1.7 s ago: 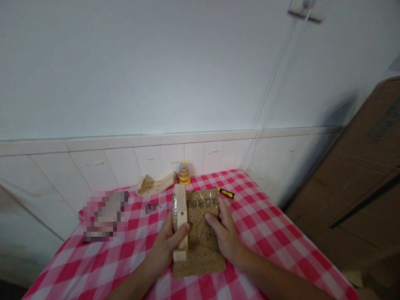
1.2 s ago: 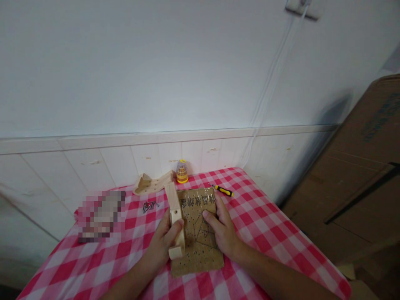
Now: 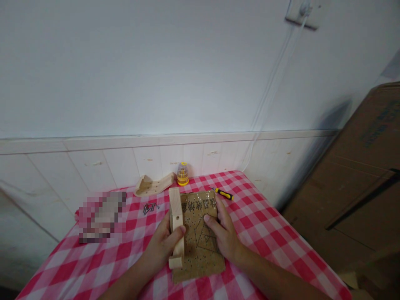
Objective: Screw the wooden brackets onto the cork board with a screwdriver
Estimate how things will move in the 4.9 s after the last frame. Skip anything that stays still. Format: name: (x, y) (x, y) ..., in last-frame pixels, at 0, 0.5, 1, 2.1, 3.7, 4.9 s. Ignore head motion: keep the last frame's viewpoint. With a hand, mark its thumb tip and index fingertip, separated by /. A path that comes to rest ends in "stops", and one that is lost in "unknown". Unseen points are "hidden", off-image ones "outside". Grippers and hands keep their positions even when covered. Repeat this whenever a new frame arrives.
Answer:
taped brown cork board with printed characters: (198, 234) (197, 234) (196, 235) (190, 224) (178, 201) (190, 220)
curved wooden bracket: (177, 225) (177, 225) (175, 224) (172, 212) hidden (202, 177)
left hand: (186, 222)/(185, 208) (187, 222)/(186, 211) (188, 222)/(190, 212) (179, 211)/(182, 205) (170, 209)/(166, 195) (183, 216)/(184, 204)
right hand: (206, 213)/(209, 191) (207, 213)/(210, 190) (206, 214)/(208, 192) (206, 234)/(198, 211) unknown

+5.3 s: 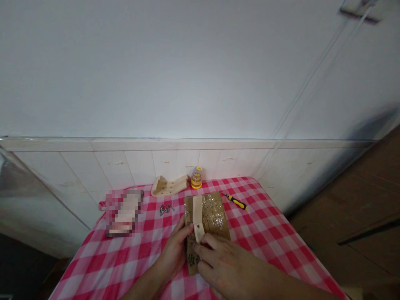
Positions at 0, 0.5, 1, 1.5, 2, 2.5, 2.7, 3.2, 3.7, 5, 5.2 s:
taped brown cork board with printed characters: (208, 229) (207, 228) (213, 242) (210, 236) stops
curved wooden bracket: (198, 225) (190, 226) (200, 241) (216, 212) (232, 214) (220, 223) (204, 230) (192, 227) stops
left hand: (195, 222)/(197, 212) (196, 222)/(196, 214) (201, 228)/(202, 218) (195, 226)/(199, 218) (192, 228)/(196, 216) (192, 229)/(196, 213) (194, 226)/(197, 211) (199, 228)/(197, 214) (198, 225)/(198, 215) (199, 231)/(199, 215) (197, 226)/(199, 214)
right hand: (201, 281)/(201, 273) (194, 282)/(184, 271) (196, 212)/(194, 209) (215, 189)/(217, 187) (233, 190)/(234, 189) (220, 200)/(223, 197) (201, 206)/(203, 204) (189, 204)/(192, 205) (189, 202)/(190, 201) (188, 205)/(194, 207) (189, 204)/(196, 207)

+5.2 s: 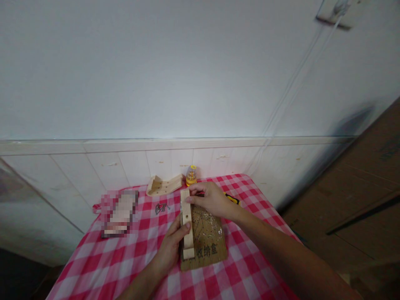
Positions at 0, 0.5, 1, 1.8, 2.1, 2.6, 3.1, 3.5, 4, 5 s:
curved wooden bracket: (187, 223) (185, 221) (185, 219) (184, 220) (183, 219) (181, 216) (182, 216) (181, 217) (182, 218) (184, 220)
right hand: (183, 200)/(190, 203) (183, 197)/(189, 201) (183, 194)/(182, 197) (183, 197)/(182, 199) (184, 195)/(180, 191) (201, 194)/(199, 190) (206, 201)/(202, 197) (207, 202)/(203, 197) (207, 202)/(204, 197) (192, 202)/(190, 190)

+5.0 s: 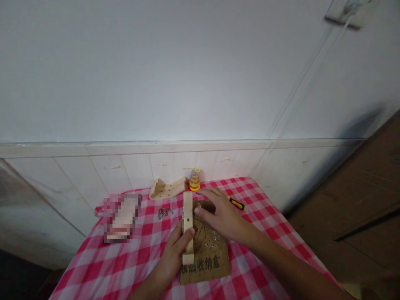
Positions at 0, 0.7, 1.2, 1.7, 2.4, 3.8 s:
curved wooden bracket: (188, 227) (190, 228) (189, 228) (189, 227) (181, 220) (187, 227)
right hand: (196, 208)/(195, 195) (189, 210)/(189, 210) (189, 210)/(190, 211) (188, 210)/(188, 210) (209, 192)/(211, 182) (187, 212)/(187, 211)

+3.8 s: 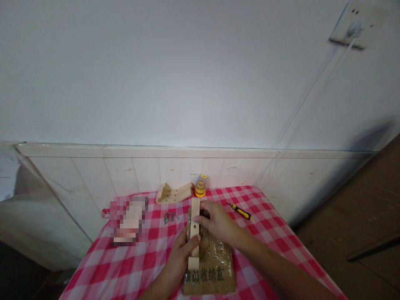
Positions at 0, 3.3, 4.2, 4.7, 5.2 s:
taped brown cork board with printed characters: (209, 250) (225, 263) (204, 281) (179, 271) (195, 290)
curved wooden bracket: (194, 233) (207, 248) (210, 245) (188, 230) (202, 248)
left hand: (201, 233)/(202, 225) (211, 254)/(219, 242) (208, 256)/(214, 256) (188, 237)/(189, 246) (199, 256)/(204, 257)
right hand: (195, 218)/(195, 217) (198, 205)/(199, 195) (242, 221)/(240, 218) unknown

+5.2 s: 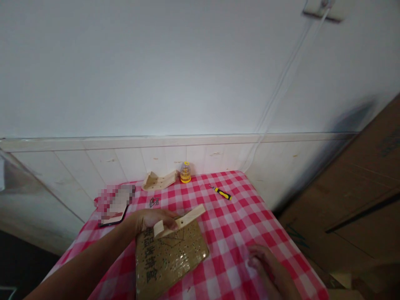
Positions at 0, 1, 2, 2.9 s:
left hand: (175, 229)/(182, 231) (176, 234)/(175, 228) (173, 252)/(182, 235) (169, 252)/(180, 233)
right hand: (254, 258)/(248, 253) (198, 215)/(195, 222) (200, 219)/(190, 218) (189, 216)/(185, 222)

